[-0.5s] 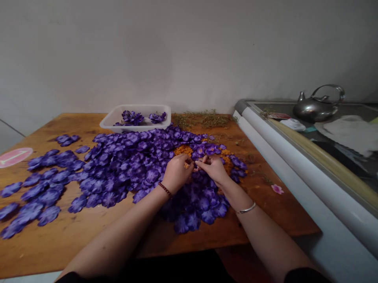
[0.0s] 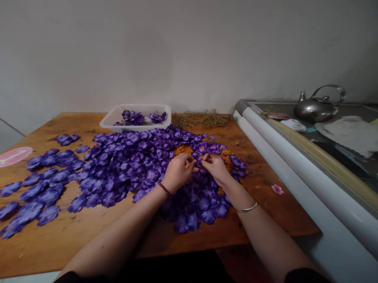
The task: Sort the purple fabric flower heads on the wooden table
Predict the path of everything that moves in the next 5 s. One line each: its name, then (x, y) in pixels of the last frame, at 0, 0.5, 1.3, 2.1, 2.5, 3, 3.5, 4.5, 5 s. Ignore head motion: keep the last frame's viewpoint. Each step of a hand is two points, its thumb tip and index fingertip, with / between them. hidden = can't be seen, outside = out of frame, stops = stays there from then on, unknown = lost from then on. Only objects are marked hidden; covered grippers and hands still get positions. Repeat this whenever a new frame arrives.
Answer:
left hand: (194, 162)/(194, 164) (199, 165)/(195, 156) (191, 156)/(184, 154) (194, 157)/(186, 157) (197, 159)/(187, 158) (198, 160)/(187, 159) (197, 163)/(188, 163) (197, 158)/(189, 157) (192, 152)/(186, 150)
right hand: (196, 160)/(204, 160) (196, 159)/(205, 160) (192, 179)/(197, 171) (198, 162)/(200, 171) (200, 161)/(200, 169) (199, 162)/(200, 169) (199, 164)/(201, 172) (199, 156)/(200, 167) (198, 158)/(199, 167)

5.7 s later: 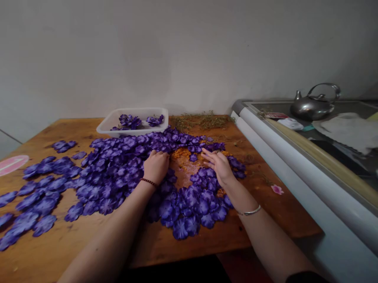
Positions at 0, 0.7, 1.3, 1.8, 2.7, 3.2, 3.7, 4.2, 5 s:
purple fabric flower sprig: (206, 149) (203, 156) (205, 154) (203, 154) (199, 159) (203, 156) stops
left hand: (169, 157)/(169, 161) (192, 168)/(190, 168) (179, 179)/(177, 179) (182, 187)/(183, 180) (191, 167)/(188, 173) (175, 159)/(176, 159) (168, 156)/(169, 157) (174, 158)/(173, 160) (194, 162)/(194, 162)
right hand: (207, 152)/(212, 156) (194, 161)/(195, 166) (197, 163)/(208, 161) (197, 160)/(205, 159) (194, 168)/(203, 166) (198, 161)/(210, 159) (198, 162)/(208, 160) (201, 161)/(208, 160) (196, 163)/(206, 163)

